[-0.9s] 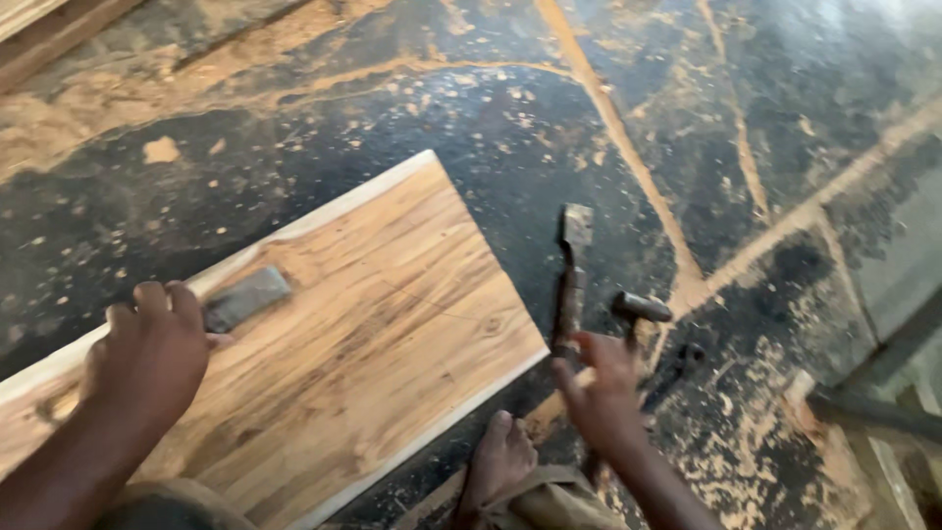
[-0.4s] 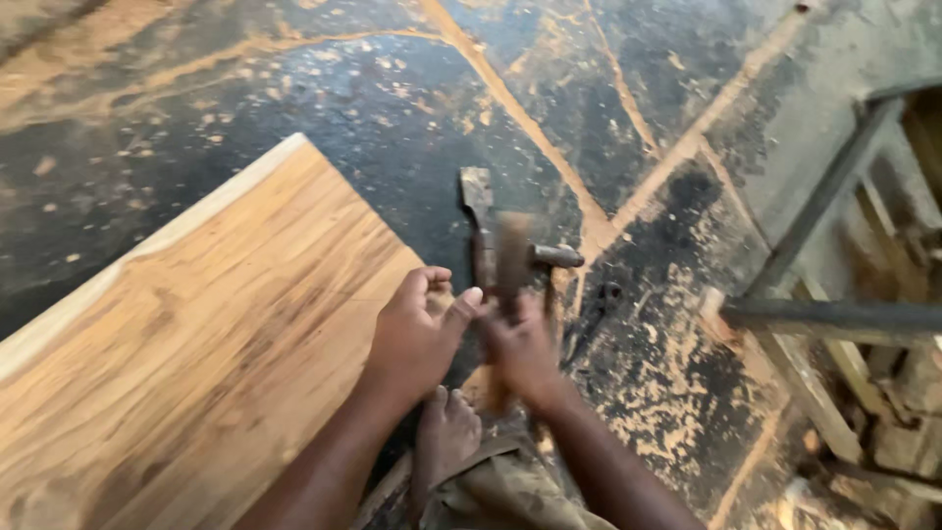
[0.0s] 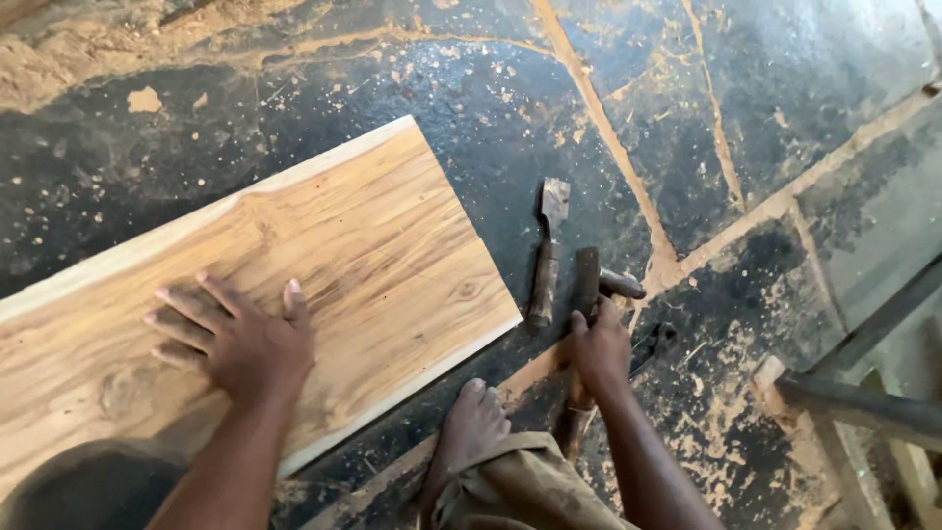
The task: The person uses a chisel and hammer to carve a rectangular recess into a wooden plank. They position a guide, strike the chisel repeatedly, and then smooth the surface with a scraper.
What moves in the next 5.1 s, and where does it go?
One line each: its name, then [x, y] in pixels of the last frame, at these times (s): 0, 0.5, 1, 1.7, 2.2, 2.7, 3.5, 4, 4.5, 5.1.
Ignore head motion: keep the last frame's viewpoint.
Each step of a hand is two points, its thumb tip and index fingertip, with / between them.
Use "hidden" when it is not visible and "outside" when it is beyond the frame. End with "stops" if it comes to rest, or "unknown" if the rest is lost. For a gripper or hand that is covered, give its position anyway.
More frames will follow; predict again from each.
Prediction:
wide chisel with light brown wooden handle: [581, 324] [550, 349] [550, 349] [550, 349] [550, 349] [569, 328] outside outside outside outside
left hand: [290, 288]/[193, 277] [347, 339]/[319, 281] [3, 517]/outside outside unknown
right hand: [579, 314]/[596, 301] [370, 336]/[352, 286] [395, 288]/[419, 227] [559, 295]/[591, 292] [570, 304]/[614, 298] [570, 330]/[585, 322] [254, 464]/[217, 449] [197, 474]/[148, 469] [139, 482]/[73, 491] [240, 496]/[186, 501]

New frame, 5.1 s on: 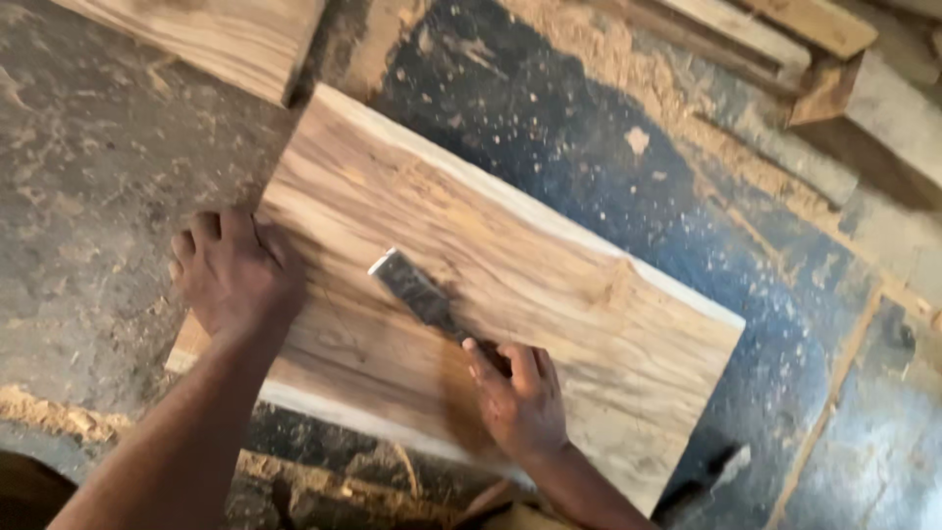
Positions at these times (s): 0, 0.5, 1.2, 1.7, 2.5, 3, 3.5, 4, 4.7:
wide chisel with light brown wooden handle: [446, 324] [473, 365] [414, 391] [447, 347] [802, 464] [740, 503] [753, 512] [759, 523] [759, 523]
wide wooden plank with pale edges: [459, 306] [459, 306] [459, 306] [459, 306] [459, 306] [459, 306] [459, 306] [510, 355] [510, 378]
left hand: [264, 230]/[240, 221] [262, 236]/[242, 203] [271, 214]/[244, 192] [215, 207]/[211, 206] [619, 371]/[650, 306] [568, 256]/[517, 197] [597, 475]/[625, 416] [304, 276]/[227, 280] [103, 312]/[88, 309]
right hand: [485, 388]/[476, 357] [498, 403]/[486, 376] [467, 455]/[451, 410] [479, 399]/[469, 364] [763, 477]/[757, 469] [717, 511]/[717, 496] [730, 497]/[745, 496] [663, 470]/[670, 444] [717, 429]/[745, 416]

